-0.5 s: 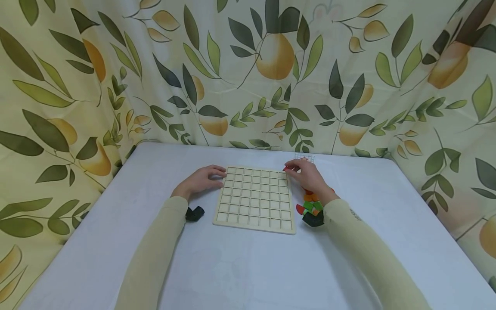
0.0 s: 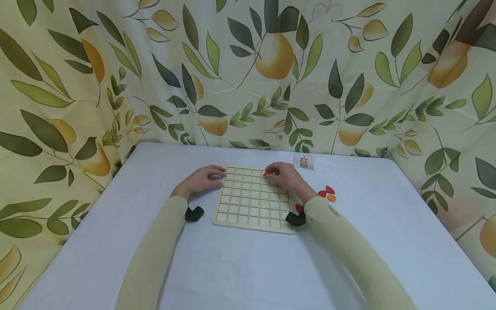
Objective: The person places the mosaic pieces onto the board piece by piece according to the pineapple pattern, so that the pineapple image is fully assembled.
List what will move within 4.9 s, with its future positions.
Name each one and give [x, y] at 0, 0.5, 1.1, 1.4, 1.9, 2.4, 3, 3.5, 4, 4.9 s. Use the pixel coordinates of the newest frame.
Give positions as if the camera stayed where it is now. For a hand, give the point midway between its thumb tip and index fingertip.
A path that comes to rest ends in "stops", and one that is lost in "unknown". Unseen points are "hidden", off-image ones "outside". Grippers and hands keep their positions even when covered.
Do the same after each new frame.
red triangle mosaic piece: [266, 174] [256, 179] stops
right hand: [273, 174] [264, 178] [264, 179] [264, 180] [267, 177] [296, 168] [327, 180] [324, 194] [323, 195] [321, 191]

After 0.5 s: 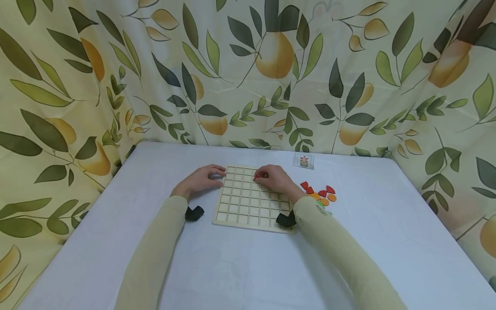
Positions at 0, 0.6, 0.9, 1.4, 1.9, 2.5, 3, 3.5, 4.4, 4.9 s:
right hand: [264, 177] [264, 178] [264, 179] [267, 176] [296, 168] [327, 180] [325, 194] stops

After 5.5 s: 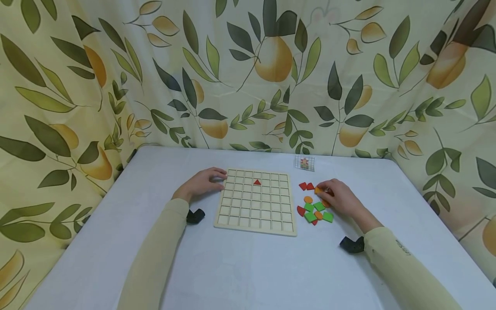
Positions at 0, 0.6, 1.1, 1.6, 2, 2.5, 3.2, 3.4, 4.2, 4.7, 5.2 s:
orange square mosaic piece: [319, 190] [318, 185] [310, 183] [296, 182] [276, 186] [259, 188] stops
right hand: [326, 191] [325, 186] [317, 184] [303, 183] [283, 186] [266, 188] [264, 188] [264, 188] [266, 187] [287, 182] [313, 182]

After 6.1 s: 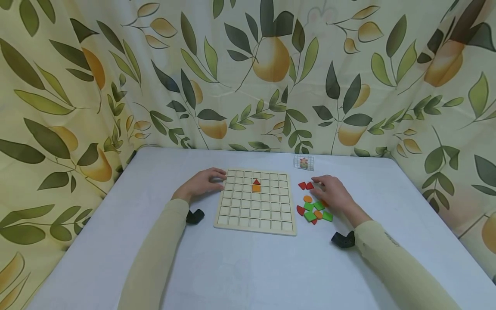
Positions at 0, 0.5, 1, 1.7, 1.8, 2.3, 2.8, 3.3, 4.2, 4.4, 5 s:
red quarter-circle mosaic piece: [309, 186] [309, 187] [308, 187] [309, 186] [308, 187] [310, 190] [310, 189] [309, 187] [274, 186] [268, 187] [265, 187]
right hand: [319, 185] [317, 187] [317, 188] [317, 187] [317, 187] [322, 185] [318, 190] [315, 189] [280, 188] [274, 189] [271, 189]

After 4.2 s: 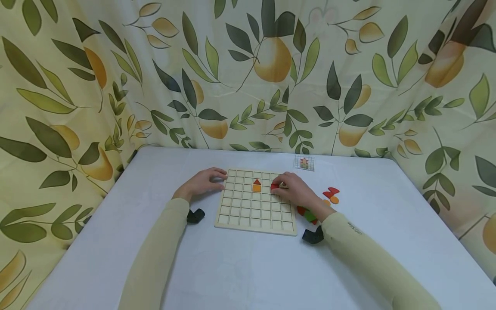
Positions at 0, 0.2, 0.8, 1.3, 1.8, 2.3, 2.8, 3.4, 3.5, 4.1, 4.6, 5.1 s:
right hand: [280, 188] [275, 189] [272, 189] [272, 189] [272, 189] [271, 188] [286, 183] [321, 186] [324, 186] [324, 186] [315, 186] [309, 186]

